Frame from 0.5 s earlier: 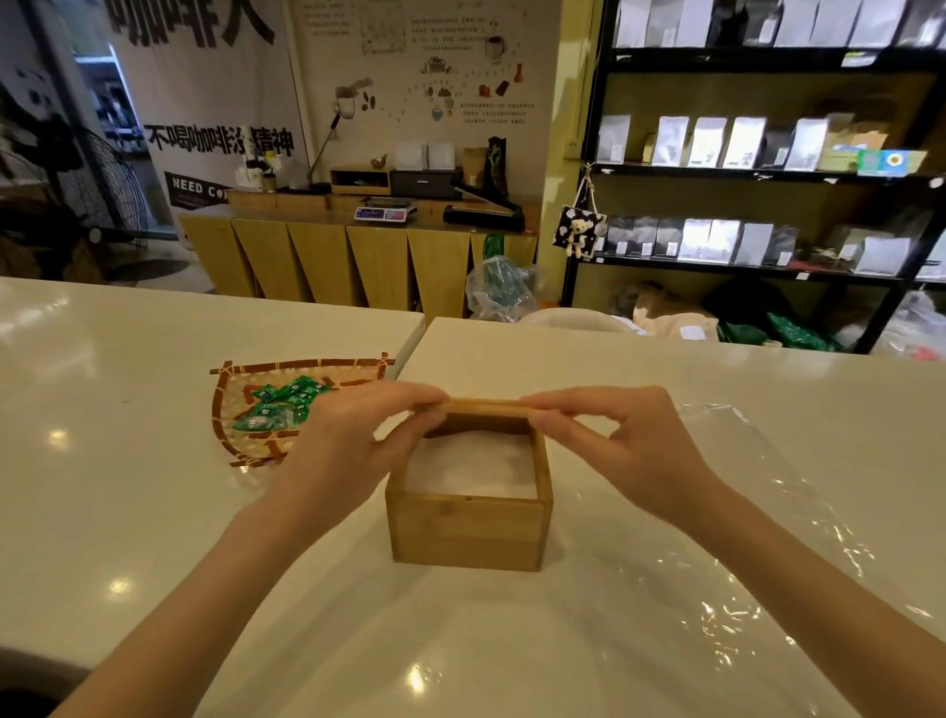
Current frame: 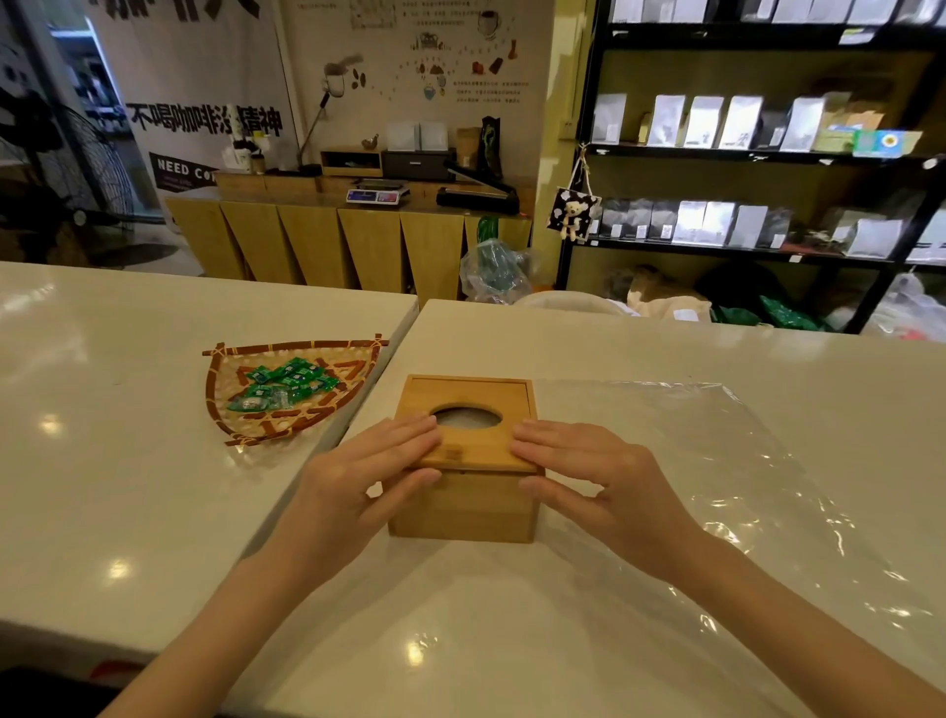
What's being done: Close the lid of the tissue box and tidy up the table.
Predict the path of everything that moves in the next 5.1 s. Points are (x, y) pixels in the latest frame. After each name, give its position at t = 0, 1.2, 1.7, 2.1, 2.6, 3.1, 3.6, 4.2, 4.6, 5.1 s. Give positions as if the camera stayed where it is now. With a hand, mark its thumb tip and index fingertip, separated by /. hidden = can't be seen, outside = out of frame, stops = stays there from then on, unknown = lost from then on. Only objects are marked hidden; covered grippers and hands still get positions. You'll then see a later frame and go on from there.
wooden tissue box lid with oval hole: (467, 422) (488, 427) stops
clear plastic bag: (702, 526) (726, 565) (716, 564) (726, 555) (763, 535) (734, 490) (760, 393) (732, 376) (712, 374) (692, 366)
left hand: (439, 468)/(441, 414) (631, 533)/(603, 496) (618, 519)/(612, 451) (615, 476)/(623, 426) (634, 378)/(636, 333) (615, 325)/(611, 321) (621, 165)/(602, 214) (652, 318)/(659, 307) (644, 350)/(647, 311) (606, 322)/(618, 300)
right hand: (522, 476)/(509, 436) (818, 504)/(835, 493) (780, 516)/(808, 479) (811, 500)/(835, 465) (877, 412)/(860, 388) (872, 350)/(864, 342) (812, 302)/(786, 306) (789, 325)/(768, 305) (759, 340)/(747, 323) (754, 351)/(724, 346)

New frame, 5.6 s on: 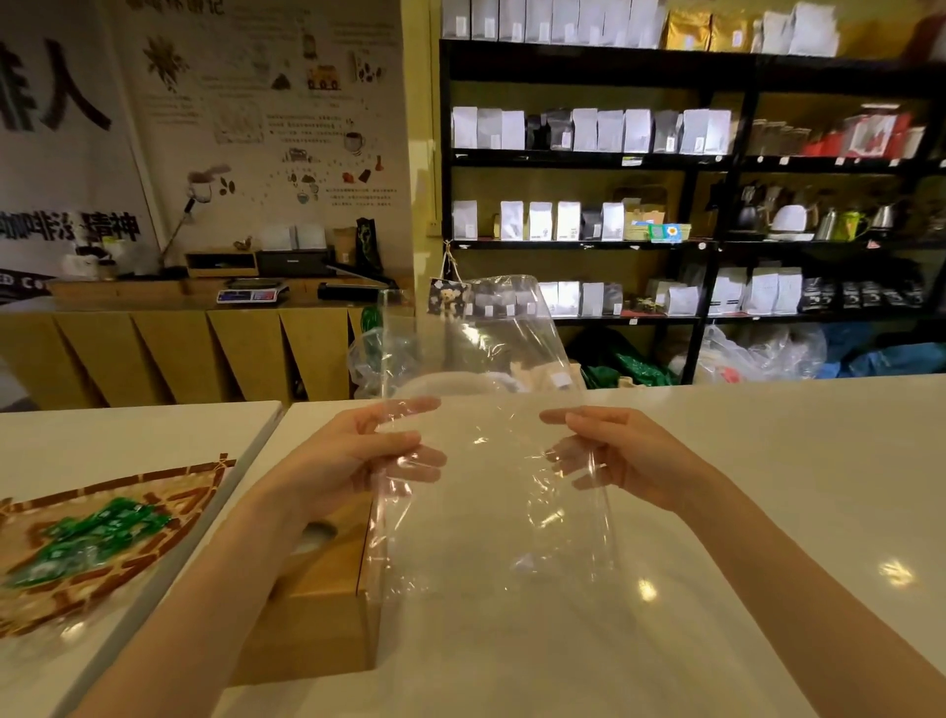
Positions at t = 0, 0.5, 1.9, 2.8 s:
clear plastic bag: (488, 447) (495, 486) outside outside
left hand: (423, 443)/(447, 406) (390, 432)/(400, 443) outside outside
right hand: (562, 420)/(538, 420) (577, 411)/(561, 440) outside outside

